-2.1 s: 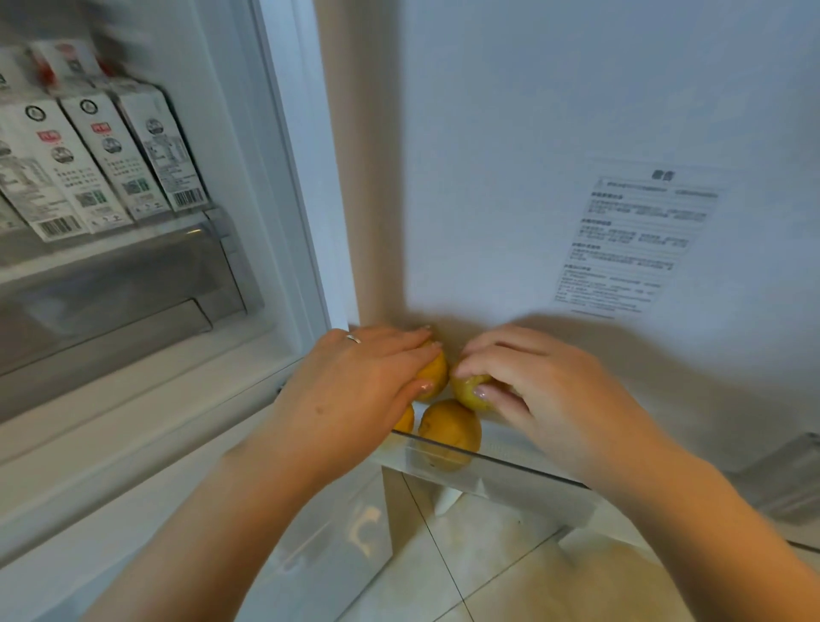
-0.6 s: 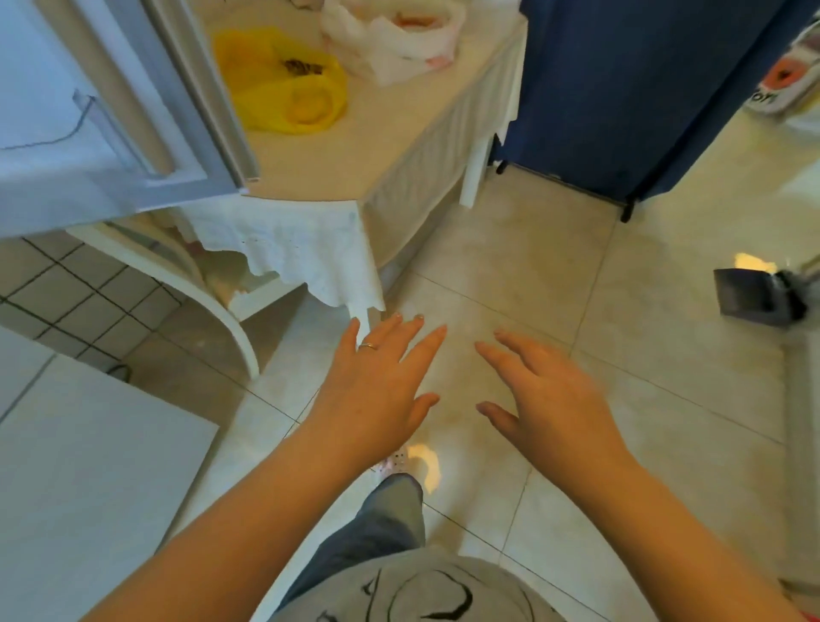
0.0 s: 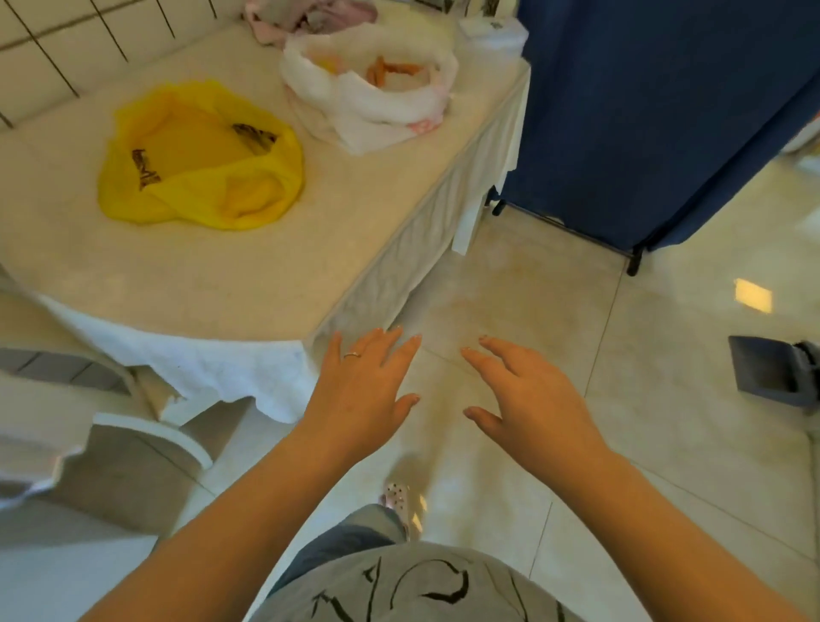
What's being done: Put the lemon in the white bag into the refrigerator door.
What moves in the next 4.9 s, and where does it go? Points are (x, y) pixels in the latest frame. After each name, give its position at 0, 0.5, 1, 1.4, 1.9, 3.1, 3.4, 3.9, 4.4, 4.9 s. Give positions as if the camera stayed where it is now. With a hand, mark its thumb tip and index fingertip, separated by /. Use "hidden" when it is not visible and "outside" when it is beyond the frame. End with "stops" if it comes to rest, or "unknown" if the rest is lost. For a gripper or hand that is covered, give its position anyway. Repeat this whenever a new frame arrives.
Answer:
yellow lemon with stem: hidden (396, 100) (396, 100) (396, 100) (396, 100) (387, 77) (375, 48) (393, 70) (571, 244) outside
greenish-yellow lemon: (328, 64) (328, 64) (328, 64) (328, 64) (328, 64) (335, 68) (339, 22) (354, 46) (470, 193) outside
left hand: (420, 396)/(416, 335) (429, 176)/(413, 136) (428, 84)/(410, 58) (397, 63)/(376, 45) (404, 89)/(379, 72) (400, 89)/(379, 77) (387, 62)/(361, 47) (403, 72)/(368, 73) (561, 232)/(545, 251) outside
right hand: (467, 420)/(471, 354) (476, 182)/(472, 146) (466, 74)/(455, 52) (432, 53)/(419, 37) (382, 55)/(362, 48) (347, 77)/(324, 68) (350, 37)/(325, 17) (365, 62)/(338, 38) (478, 211)/(466, 188) (476, 578)/outside

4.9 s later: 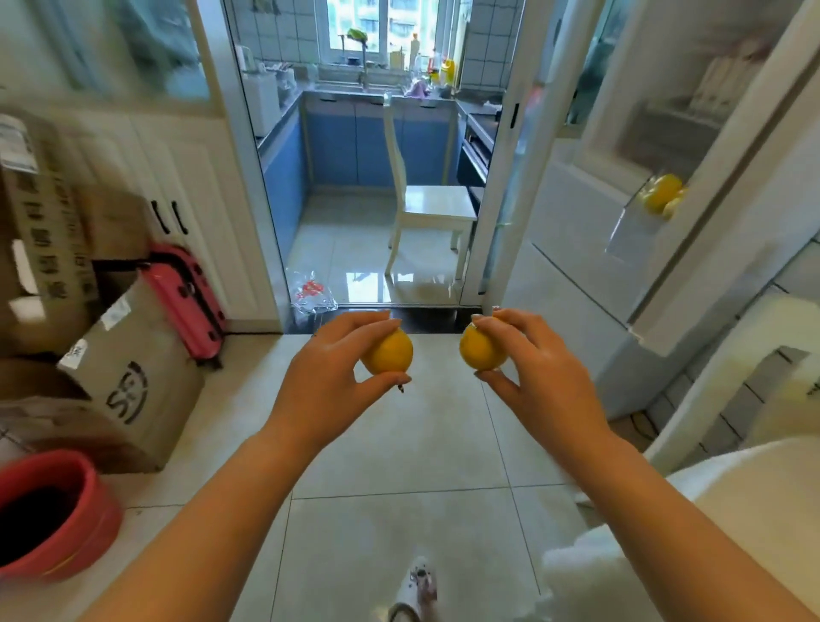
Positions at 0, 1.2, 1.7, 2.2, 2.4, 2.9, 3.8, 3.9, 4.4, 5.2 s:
yellow lemon with stem: (388, 353) (531, 138) (635, 132) (695, 151) (700, 160) (703, 170) (699, 171) (699, 171) (699, 171) hidden
greenish-yellow lemon: (483, 346) (578, 153) (679, 132) (699, 161) (698, 171) (695, 189) (698, 188) (698, 188) (698, 188) hidden
left hand: (406, 381)/(393, 319) (528, 147)/(544, 127) (628, 144)/(654, 120) (682, 162)/(717, 140) (685, 167)/(721, 151) (686, 175)/(719, 166) (639, 163)/(668, 147) (623, 168)/(653, 151) (519, 227)/(555, 208) (480, 392)/(520, 410)
right hand: (474, 379)/(480, 320) (559, 167)/(585, 135) (656, 151)/(686, 110) (677, 177)/(706, 139) (678, 185)/(706, 152) (675, 202)/(705, 171) (661, 178)/(699, 145) (650, 176)/(686, 143) (511, 244)/(548, 227) (427, 415)/(462, 447)

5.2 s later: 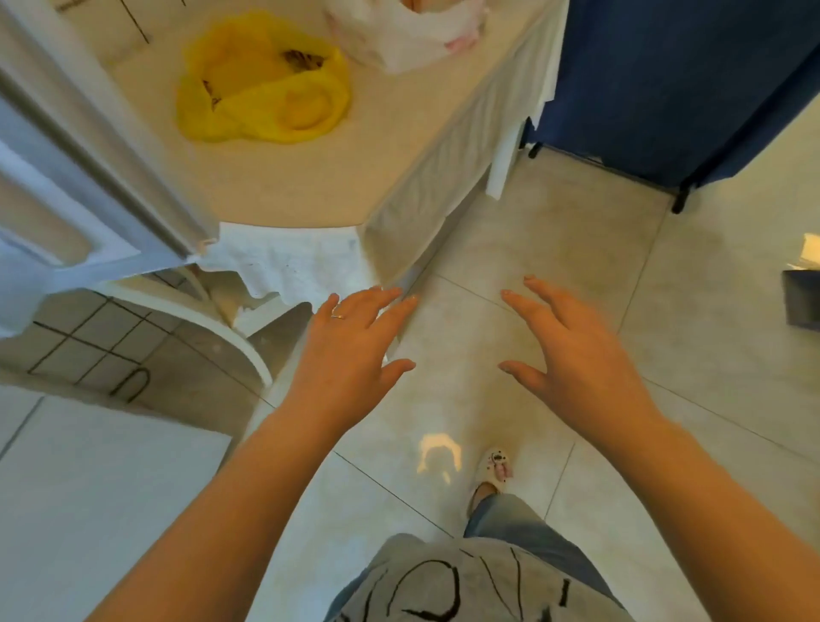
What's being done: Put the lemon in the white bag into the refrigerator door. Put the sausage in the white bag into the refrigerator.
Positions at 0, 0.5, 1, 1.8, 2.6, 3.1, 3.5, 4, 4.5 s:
pair of orange sausages: hidden (403, 3) (403, 3) (403, 3) (398, 16) outside (399, 8) (403, 6) outside
pair of orange sausages: hidden outside outside outside outside outside outside (416, 0) outside
left hand: (410, 365)/(407, 299) (484, 195)/(480, 143) (445, 43)/(438, 1) outside (403, 24)/(397, 21) outside (407, 4)/outside outside outside
right hand: (503, 369)/(510, 293) (562, 196)/(561, 142) (504, 20)/outside outside outside outside (405, 0)/outside outside outside

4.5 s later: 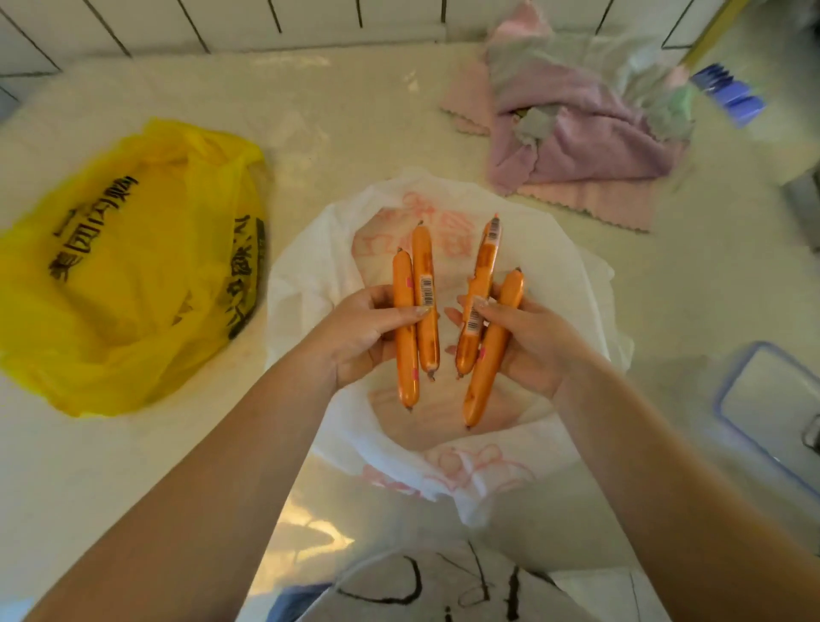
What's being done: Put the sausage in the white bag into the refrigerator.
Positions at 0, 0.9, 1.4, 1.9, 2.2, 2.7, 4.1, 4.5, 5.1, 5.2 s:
pair of orange sausages: (416, 315) outside outside hidden outside outside outside outside outside outside
pair of orange sausages: (486, 323) outside outside outside outside hidden hidden outside outside outside
left hand: (427, 313)/(429, 302) outside outside unknown
right hand: (469, 303)/(463, 285) outside outside unknown

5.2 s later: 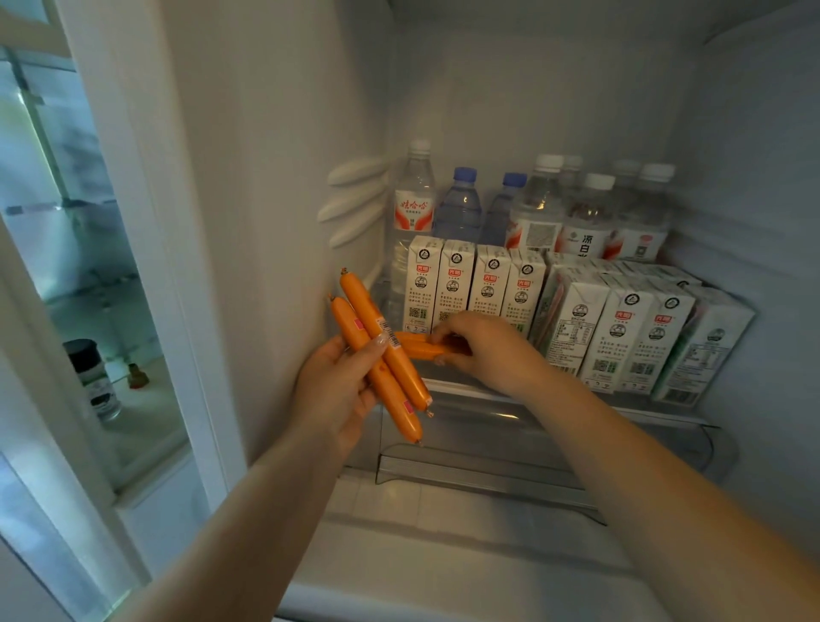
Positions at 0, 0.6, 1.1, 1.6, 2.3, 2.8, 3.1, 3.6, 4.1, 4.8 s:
pair of orange sausages: (381, 355) (439, 299) (469, 352) (459, 371) (463, 369) stops
pair of orange sausages: (425, 346) (466, 348) stops
left hand: (386, 333)/(386, 324) (454, 298)/(444, 257) (476, 373)/(496, 334) (455, 390)/(453, 361) (462, 377)/(430, 320) (469, 377)/(443, 326) (466, 367)/(438, 320) (481, 417)/(438, 367) (479, 414)/(459, 343) outside
right hand: (435, 361)/(428, 341) (445, 263)/(443, 173) (493, 366)/(493, 341) (497, 395)/(488, 368) (518, 402)/(516, 361) (518, 406)/(521, 371) (521, 409)/(523, 373) (512, 417)/(510, 382) (505, 421)/(522, 360) outside

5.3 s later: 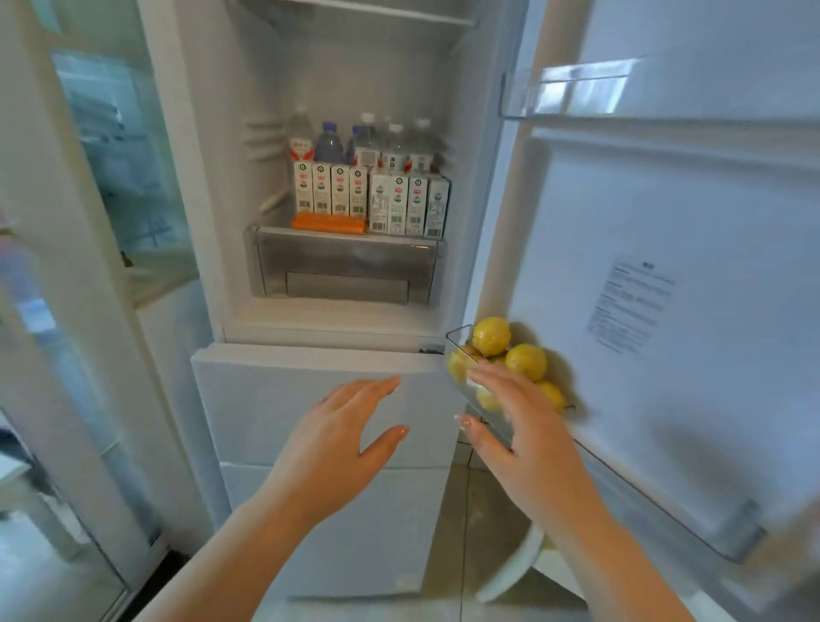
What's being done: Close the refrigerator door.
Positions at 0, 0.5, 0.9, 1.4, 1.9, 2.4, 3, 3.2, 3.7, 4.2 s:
white refrigerator door: (653, 244) (653, 244) (653, 244) (602, 162) (560, 163) (441, 161) (373, 119) (370, 127) (382, 123) (409, 134)
left hand: (408, 422)/(402, 367) outside/(558, 508) outside outside outside outside (153, 321)/outside (86, 255)/outside (114, 187)/(95, 137) (162, 168)/(155, 137)
right hand: (453, 417)/(458, 364) outside/(696, 571) outside outside outside outside (217, 255)/(123, 134) (250, 225)/(188, 152) (255, 197)/(209, 144) (259, 209)/(233, 145)

